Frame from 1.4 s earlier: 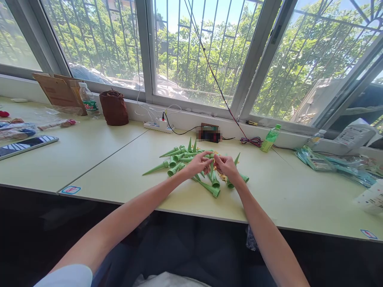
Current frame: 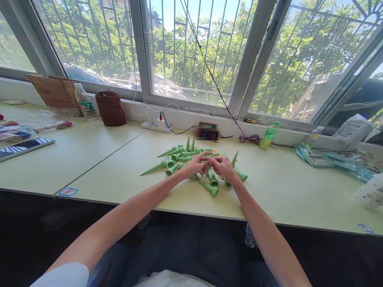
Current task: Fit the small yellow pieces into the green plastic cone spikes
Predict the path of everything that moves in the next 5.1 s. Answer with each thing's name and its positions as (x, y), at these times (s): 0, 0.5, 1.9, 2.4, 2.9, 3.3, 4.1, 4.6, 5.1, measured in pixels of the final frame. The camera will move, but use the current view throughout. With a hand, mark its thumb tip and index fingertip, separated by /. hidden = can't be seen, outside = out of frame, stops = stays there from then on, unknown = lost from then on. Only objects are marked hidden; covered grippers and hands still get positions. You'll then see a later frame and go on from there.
green plastic cone spike: (208, 167) (208, 167) (207, 168) (206, 166) (206, 160) (201, 162) stops
left hand: (214, 160)/(215, 155) (213, 161)/(215, 154) (214, 161)/(215, 154) (213, 160)/(214, 153) (209, 158)/(210, 151) (205, 160)/(207, 153) (207, 164)/(209, 158) (207, 162)/(208, 155) (205, 159)/(207, 152)
right hand: (208, 157)/(213, 167) (208, 158)/(214, 166) (210, 159)/(215, 166) (208, 158)/(215, 166) (211, 154)/(214, 164) (213, 159)/(211, 160) (214, 167)/(210, 165) (214, 164)/(211, 164) (215, 160)/(213, 161)

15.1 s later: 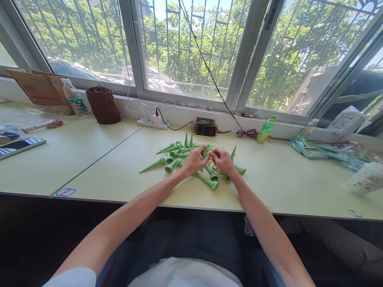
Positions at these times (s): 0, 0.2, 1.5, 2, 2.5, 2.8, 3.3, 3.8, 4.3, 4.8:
left hand: (210, 156)/(209, 148) (211, 156)/(209, 148) (210, 158)/(210, 148) (210, 158)/(210, 149) (209, 160)/(213, 155) (209, 159)/(213, 155) (213, 157)/(209, 148) stops

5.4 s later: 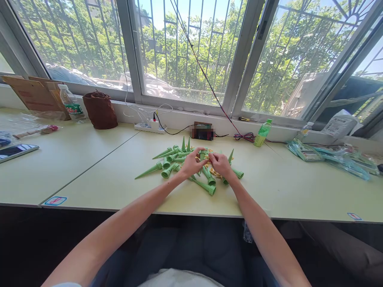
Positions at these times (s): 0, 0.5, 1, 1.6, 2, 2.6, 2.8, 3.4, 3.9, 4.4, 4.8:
green plastic cone spike: (203, 155) (202, 159) (211, 152) (238, 144) (236, 148) (235, 148) (235, 149) (235, 150) (235, 148) (233, 151) (233, 151)
left hand: (209, 160)/(206, 151) (200, 148)/(196, 150) (206, 152)/(201, 158) (207, 154)/(204, 158) (207, 155)/(204, 158) (207, 155)/(205, 159) (207, 155)/(205, 159) (208, 155)/(206, 159) (209, 157)/(203, 166) (203, 159)/(207, 157) (204, 160)/(207, 160)
right hand: (209, 153)/(212, 163) (202, 164)/(204, 152) (209, 153)/(208, 153) (243, 143)/(240, 145) (240, 143)/(238, 146) (239, 143)/(236, 144) (237, 143)/(235, 146) (234, 145)/(232, 148) (240, 145)/(243, 141) (211, 159)/(207, 154) (211, 160)/(206, 155)

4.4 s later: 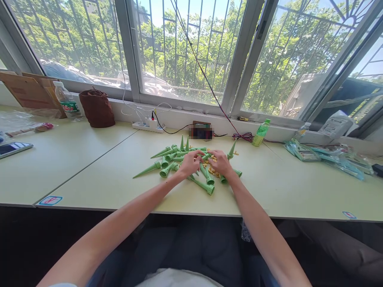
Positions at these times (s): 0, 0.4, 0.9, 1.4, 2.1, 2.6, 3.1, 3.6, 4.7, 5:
green plastic cone spike: (206, 156) (206, 157) (207, 156) (208, 159) (204, 158) (199, 159) (199, 159) (200, 159) (201, 156) (201, 155)
small yellow piece: hidden hidden hidden hidden hidden hidden hidden (209, 161) (211, 155) (210, 153)
left hand: (202, 158)/(206, 156) (203, 159)/(205, 159) (202, 159)/(205, 159) (203, 154)/(202, 156) (211, 163)/(209, 155) (206, 159)/(204, 150) (206, 159)/(204, 150) (207, 159)/(206, 149) (205, 159)/(205, 150) (204, 158)/(204, 150)
right hand: (209, 159)/(206, 153) (210, 160)/(205, 155) (213, 155)/(211, 152) (213, 152)/(211, 149) (209, 152)/(208, 151) (213, 160)/(210, 159) (212, 164)/(209, 162) (213, 164)/(208, 161) (214, 155)/(209, 155) (211, 153)/(209, 153)

